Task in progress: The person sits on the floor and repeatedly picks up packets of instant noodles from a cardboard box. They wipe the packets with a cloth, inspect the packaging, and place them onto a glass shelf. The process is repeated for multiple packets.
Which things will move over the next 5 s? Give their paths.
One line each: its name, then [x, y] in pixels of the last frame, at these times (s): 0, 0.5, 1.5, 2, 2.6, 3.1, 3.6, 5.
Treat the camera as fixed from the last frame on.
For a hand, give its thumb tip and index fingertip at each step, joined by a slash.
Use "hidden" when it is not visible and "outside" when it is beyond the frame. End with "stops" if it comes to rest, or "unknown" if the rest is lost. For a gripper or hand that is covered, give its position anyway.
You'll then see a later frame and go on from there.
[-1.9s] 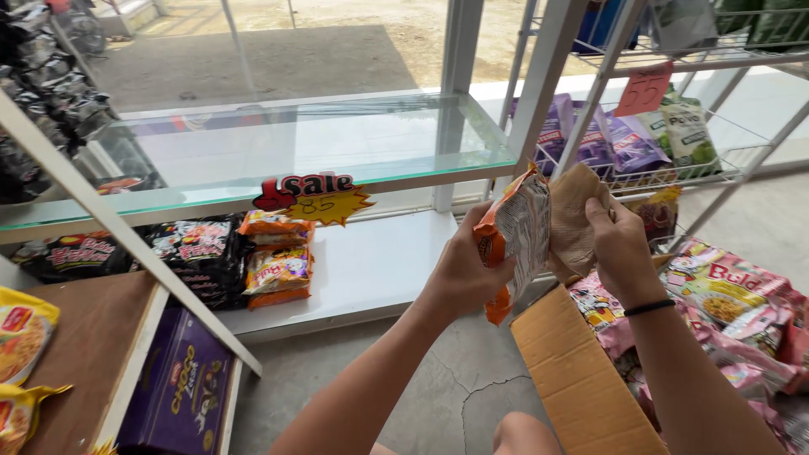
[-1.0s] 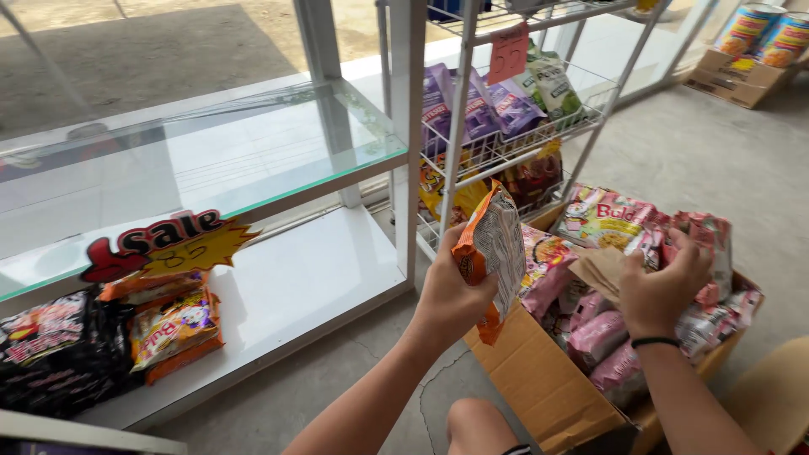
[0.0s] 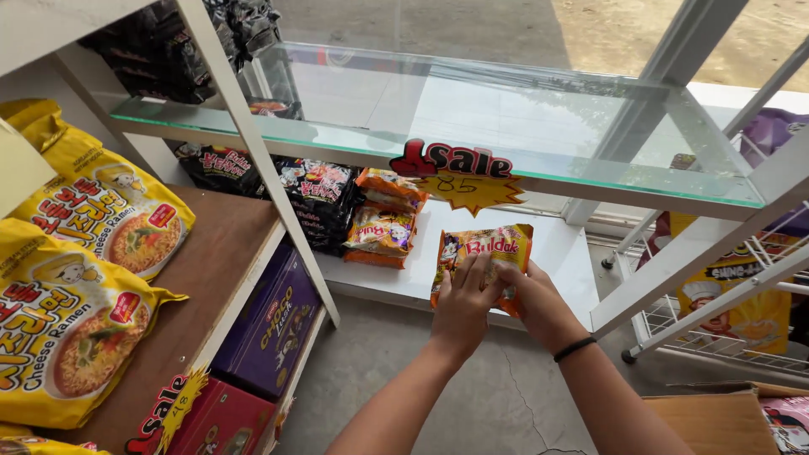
orange Buldak noodle packet: [483, 263] [418, 246] [401, 179] [395, 171] [390, 182] stops
left hand: [483, 300]/[504, 269] [418, 278]/[412, 249] [383, 200]/[370, 186] [359, 229]/[349, 210] [407, 221]/[394, 204] [566, 248]/[543, 215] [737, 344]/[709, 314] [739, 395]/[730, 363]
right hand: [504, 265]/[493, 258] [441, 239]/[432, 236] [423, 191]/[419, 189] [415, 156]/[411, 157] [462, 216]/[476, 210] [626, 261]/[638, 224] outside outside

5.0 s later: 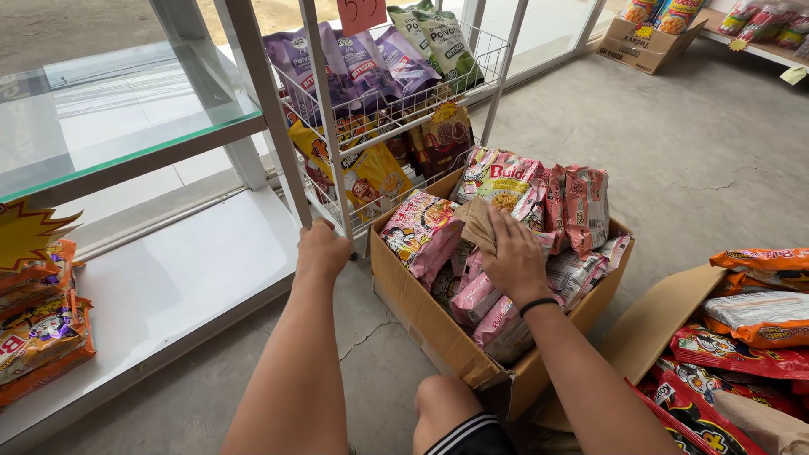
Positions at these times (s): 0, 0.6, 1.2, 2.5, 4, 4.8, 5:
brown wiping cloth: [479, 224] [510, 232] [546, 240] [556, 214] [286, 164] [207, 173] [218, 197]
orange Buldak noodle packet: [762, 317] [762, 317] [762, 317] outside [312, 237] [218, 276] [256, 274]
left hand: [338, 242]/[331, 227] [471, 247]/[502, 190] [526, 227]/[533, 214] [546, 216]/[540, 200] [260, 166]/[271, 162] [79, 233]/[142, 220] [97, 222]/[185, 214]
right hand: [482, 240]/[496, 204] [524, 255]/[530, 198] [687, 313]/[700, 263] [782, 278]/[780, 294] [310, 136]/[320, 112] [242, 178]/[234, 168] [236, 188]/[238, 161]

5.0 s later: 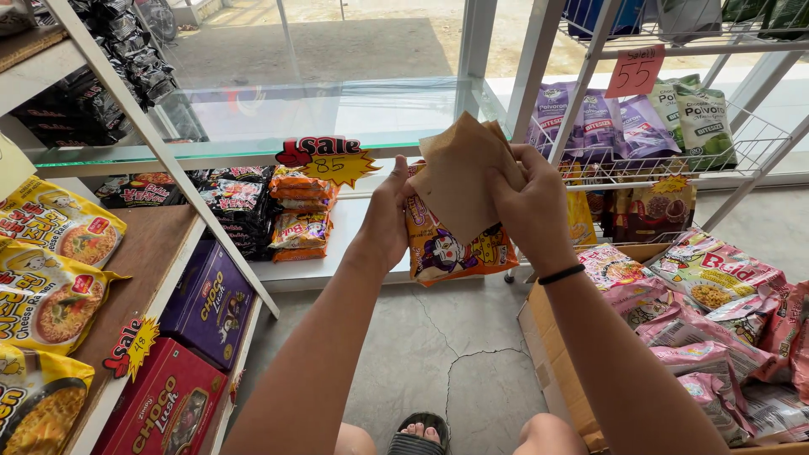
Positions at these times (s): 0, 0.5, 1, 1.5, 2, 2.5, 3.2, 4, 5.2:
brown wiping cloth: [464, 174] [461, 186] [435, 196] [461, 192] [498, 188] [494, 148] [523, 121] [458, 116] [462, 64]
orange Buldak noodle packet: [458, 234] [447, 232] [451, 226] [458, 236] [474, 232] [484, 224] [499, 227] [475, 217] [452, 77]
left hand: [408, 163]/[441, 177] [432, 181]/[440, 178] [417, 179]/[435, 183] [457, 180]/[466, 189] [470, 196]/[474, 184] [496, 203]/[450, 169] [483, 168]/[524, 170] [459, 166]/[499, 165] [453, 70]/[492, 46]
right hand: [488, 170]/[494, 155] [467, 214]/[500, 159] [483, 226]/[464, 208] [486, 244]/[471, 203] [499, 197]/[504, 188] [506, 165]/[506, 130] [531, 145]/[485, 152] [466, 130]/[450, 125] [468, 91]/[464, 46]

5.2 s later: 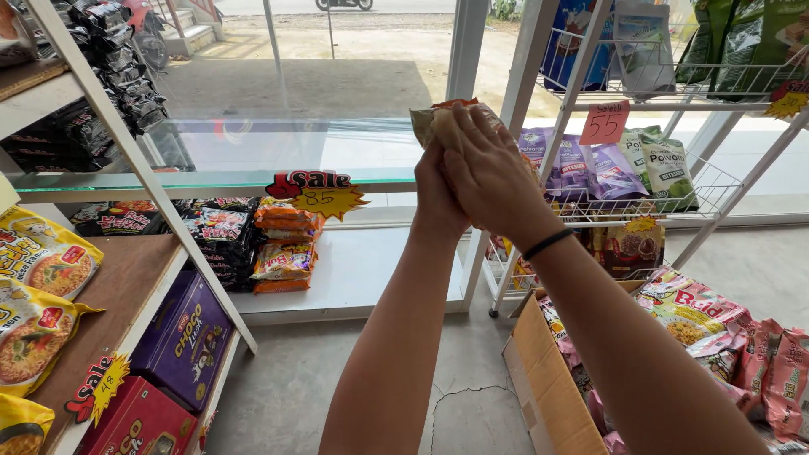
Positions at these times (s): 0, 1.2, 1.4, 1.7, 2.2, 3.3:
brown wiping cloth: [445, 126] [435, 167] [481, 143] [453, 125] [509, 151] [527, 132]
orange Buldak noodle packet: [436, 136] [416, 167] [438, 178] [462, 191] [469, 179] [508, 212]
left hand: [436, 130]/[471, 110] [385, 150]/[424, 133] [399, 151]/[436, 143] [437, 145]/[476, 145] [428, 142]/[469, 143] [471, 154]/[520, 173]
right hand: [451, 150]/[446, 111] [437, 188]/[433, 148] [480, 152]/[480, 141] [451, 139]/[442, 133] [494, 170]/[497, 170] [525, 141]/[531, 119]

